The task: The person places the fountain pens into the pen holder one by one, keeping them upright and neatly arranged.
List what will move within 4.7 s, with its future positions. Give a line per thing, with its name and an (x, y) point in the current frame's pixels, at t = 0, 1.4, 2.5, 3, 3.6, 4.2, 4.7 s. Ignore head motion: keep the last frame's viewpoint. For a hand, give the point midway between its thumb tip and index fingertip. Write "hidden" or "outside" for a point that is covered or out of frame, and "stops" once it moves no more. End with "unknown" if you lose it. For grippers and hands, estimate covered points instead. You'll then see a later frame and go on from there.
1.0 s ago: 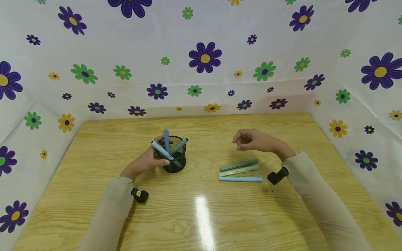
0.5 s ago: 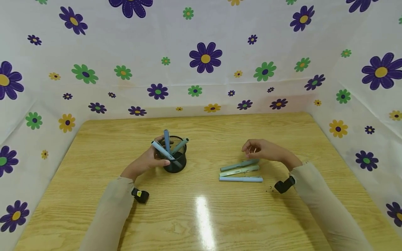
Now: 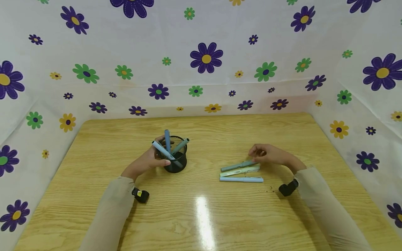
dark green fountain pen: (240, 165) (240, 166) (240, 158) (241, 155) (244, 151) (240, 141) (226, 135)
right hand: (250, 157) (253, 160) (255, 154) (254, 149) (252, 142) (246, 134) (232, 127)

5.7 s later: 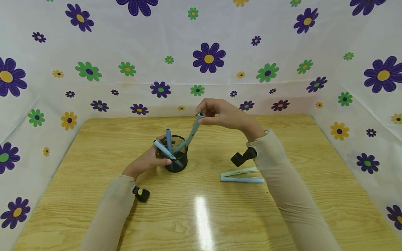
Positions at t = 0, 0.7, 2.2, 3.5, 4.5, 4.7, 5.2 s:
dark green fountain pen: (193, 131) (186, 136) (170, 149) stops
right hand: (200, 120) (189, 126) (195, 132) (227, 139) (250, 154) (254, 159) (256, 166)

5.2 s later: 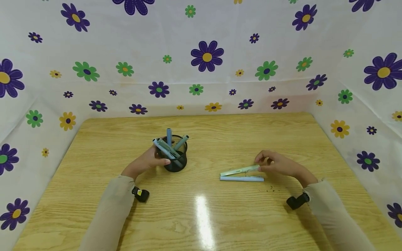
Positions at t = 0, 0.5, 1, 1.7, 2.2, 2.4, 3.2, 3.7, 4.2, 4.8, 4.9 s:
pale green fountain pen: (240, 170) (240, 171) (240, 170) (241, 170) (241, 169) (241, 168) (243, 164) (243, 161) (245, 154) (242, 144) (243, 141)
right hand: (255, 165) (255, 166) (254, 168) (253, 167) (254, 166) (254, 165) (256, 157) (255, 154) (254, 146) (251, 136) (251, 133)

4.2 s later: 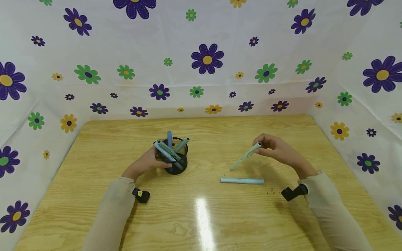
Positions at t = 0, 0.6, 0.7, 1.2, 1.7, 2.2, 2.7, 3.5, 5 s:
pale green fountain pen: (246, 156) (243, 146) (243, 143) (237, 129) (218, 124) (204, 126) (194, 129) (186, 140) (180, 154)
right hand: (254, 148) (251, 138) (252, 135) (243, 122) (224, 116) (210, 117) (200, 120) (191, 130) (198, 136)

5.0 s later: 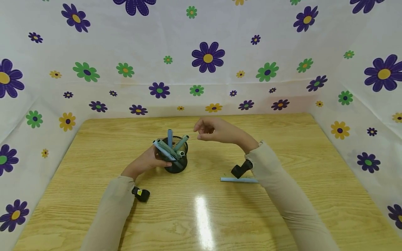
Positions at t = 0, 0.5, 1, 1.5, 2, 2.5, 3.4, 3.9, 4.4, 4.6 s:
right hand: (198, 135) (215, 137) (231, 146) (243, 154) (249, 165) (253, 173) (257, 176) stops

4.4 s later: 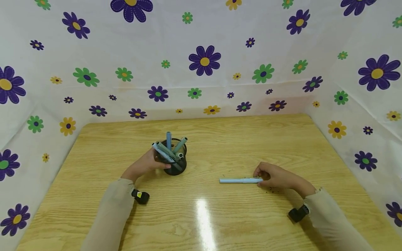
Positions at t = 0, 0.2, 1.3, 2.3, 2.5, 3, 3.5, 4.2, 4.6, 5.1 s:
light blue fountain pen: (241, 181) (241, 181) (242, 175) (248, 167) (247, 165) (244, 156) (230, 144) (211, 137) (203, 135) (193, 135)
right hand: (255, 179) (255, 179) (257, 171) (256, 160) (255, 157) (250, 150) (238, 138) (218, 129) (208, 126) (198, 127)

